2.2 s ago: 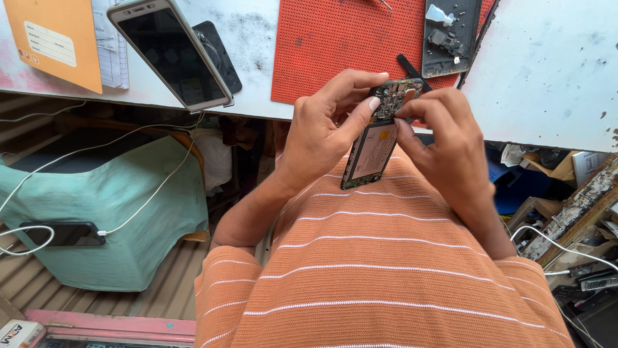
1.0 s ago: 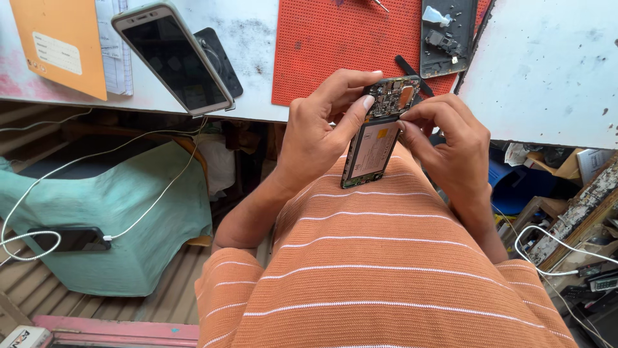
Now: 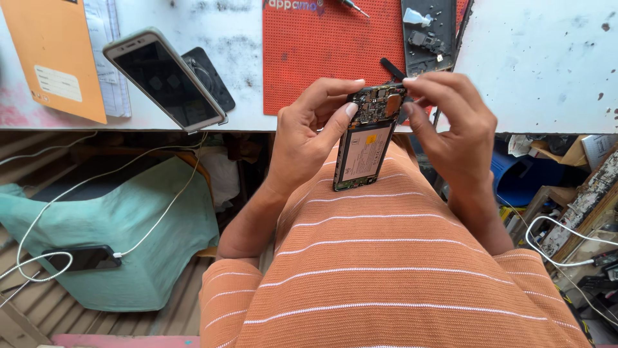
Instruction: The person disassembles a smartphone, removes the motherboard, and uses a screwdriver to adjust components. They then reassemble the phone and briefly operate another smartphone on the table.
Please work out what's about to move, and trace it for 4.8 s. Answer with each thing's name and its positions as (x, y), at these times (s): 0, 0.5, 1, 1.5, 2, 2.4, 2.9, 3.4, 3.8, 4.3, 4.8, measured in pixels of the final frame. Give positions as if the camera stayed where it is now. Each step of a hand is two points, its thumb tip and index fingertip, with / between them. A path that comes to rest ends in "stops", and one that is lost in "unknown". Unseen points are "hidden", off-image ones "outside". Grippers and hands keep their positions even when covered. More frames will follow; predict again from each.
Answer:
left hand: (352, 109)/(360, 85) (355, 115)/(363, 88) (363, 121)/(371, 91) (366, 124)/(372, 82) (361, 122)/(361, 87) (360, 120)/(361, 84) (360, 104)/(362, 87) (362, 100)/(363, 81) (365, 108)/(365, 86) (361, 113)/(356, 84) (367, 118)/(358, 85)
right hand: (407, 105)/(411, 87) (404, 111)/(415, 93) (411, 109)/(427, 103) (411, 102)/(426, 97) (412, 94)/(422, 94) (400, 106)/(398, 89) (396, 107)/(396, 91) (385, 95)/(381, 91) (382, 98)/(377, 94) (389, 100)/(384, 79) (385, 121)/(388, 79)

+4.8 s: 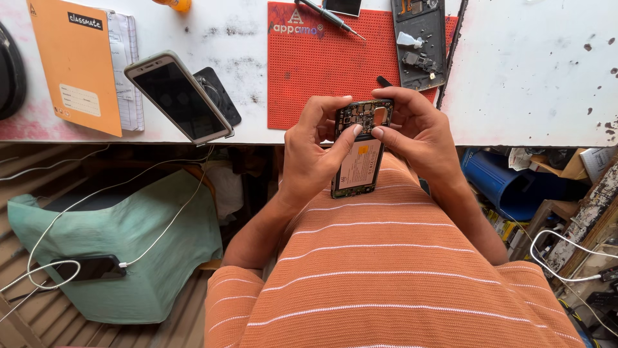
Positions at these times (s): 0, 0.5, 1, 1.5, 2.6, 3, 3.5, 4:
opened smartphone with exposed motherboard and battery: (360, 149) (363, 151) (361, 150) (363, 150) (362, 150) (354, 146) (326, 90) (329, 89)
left hand: (359, 130)/(349, 100) (363, 135)/(354, 102) (358, 132)/(347, 98) (354, 136)/(349, 93) (354, 141)/(348, 101) (348, 131)/(333, 95) (317, 72)/(299, 46) (321, 70)/(300, 46)
right hand: (376, 132)/(378, 94) (377, 134)/(383, 102) (371, 133)/(379, 100) (365, 133)/(381, 96) (385, 135)/(384, 97) (380, 132)/(380, 87) (434, 62)/(438, 44) (399, 106)/(403, 100)

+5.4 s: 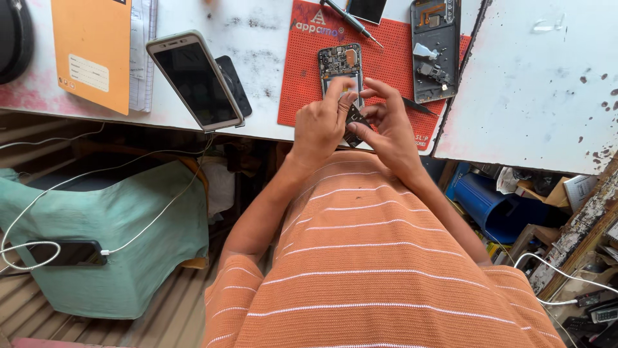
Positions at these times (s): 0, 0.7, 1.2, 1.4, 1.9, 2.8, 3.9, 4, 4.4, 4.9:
black motherboard cover plate: (354, 126) (363, 88) (322, 99) (316, 100) (321, 104) (323, 105) (328, 94) (327, 95) hidden hidden
left hand: (354, 92)/(352, 86) (336, 82)/(329, 57) (320, 85)/(326, 78) (314, 86)/(320, 74) (318, 94)/(326, 64) (318, 94)/(325, 66) (325, 90)/(339, 51) stops
right hand: (351, 130)/(367, 85) (373, 77)/(375, 61) (367, 70)/(367, 62) (365, 68)/(367, 62) (362, 61)/(360, 54) (362, 60)/(364, 61) (356, 57)/(363, 59) stops

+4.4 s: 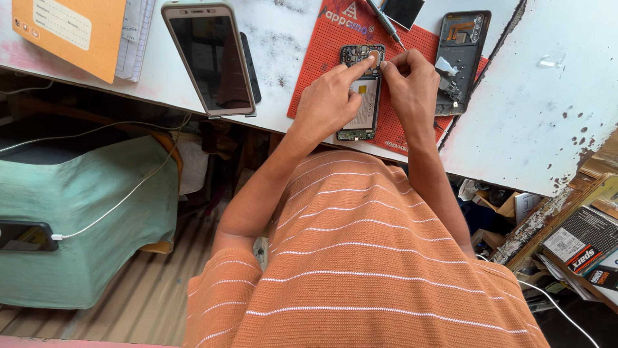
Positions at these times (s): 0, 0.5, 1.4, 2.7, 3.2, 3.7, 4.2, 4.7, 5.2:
black motherboard cover plate: hidden hidden hidden (354, 106) (373, 104) (385, 101) (385, 100) (381, 102) (380, 102)
smartphone in a pale case: (210, 59) (210, 59) (210, 59) (210, 59) (210, 59) (204, 41) (205, 49) (208, 56) (206, 55)
left hand: (351, 94)/(370, 56) (350, 94)/(369, 59) (349, 95)/(369, 59) (356, 91)/(376, 55) (337, 89)/(330, 63) (240, 51)/outside (257, 55)/(130, 15) (227, 103)/(173, 47) (188, 59)/(194, 44)
right hand: (386, 62)/(390, 67) (383, 61)/(388, 67) (385, 62)/(389, 66) (388, 89)/(392, 91) (384, 99)/(394, 81) (393, 98)/(404, 86) (395, 98)/(405, 86) (391, 99)/(402, 88) (390, 98)/(401, 88)

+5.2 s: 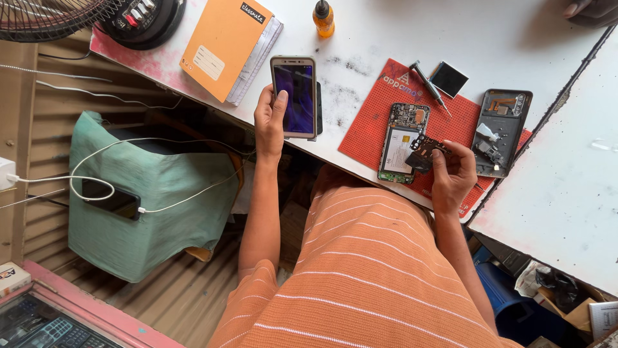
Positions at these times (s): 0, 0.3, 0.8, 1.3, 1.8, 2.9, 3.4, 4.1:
left hand: (283, 94)/(289, 86) (283, 116)/(278, 91) (285, 130)/(277, 95) (285, 111)/(281, 92) stops

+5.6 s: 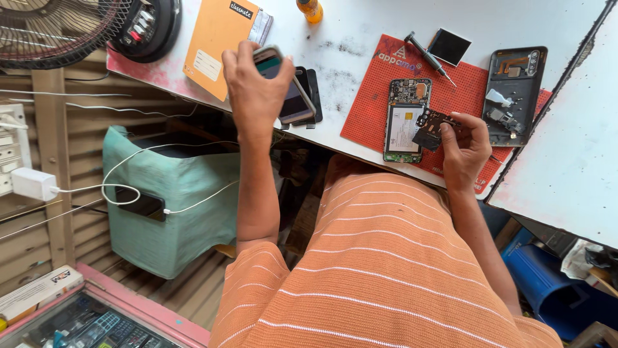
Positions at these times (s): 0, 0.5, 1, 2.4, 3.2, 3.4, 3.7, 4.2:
black motherboard cover plate: (433, 129) (436, 134) (446, 139) (416, 101) (454, 109) (437, 132) (428, 127) (413, 99)
smartphone in a pale case: (285, 85) (355, 76) outside (389, 10) hidden hidden hidden hidden
left hand: (286, 61)/(257, 52) (304, 71)/(313, 64) outside (403, 94)/(409, 80) (401, 100)/(400, 88) (405, 102)/(403, 87) (402, 104)/(403, 89) (397, 100)/(399, 83)
right hand: (442, 124)/(454, 116) (445, 129)/(456, 119) (456, 132)/(466, 121) (423, 94)/(429, 82) (472, 97)/(467, 89) (453, 113)/(441, 97) (442, 114)/(431, 91) (426, 87)/(425, 81)

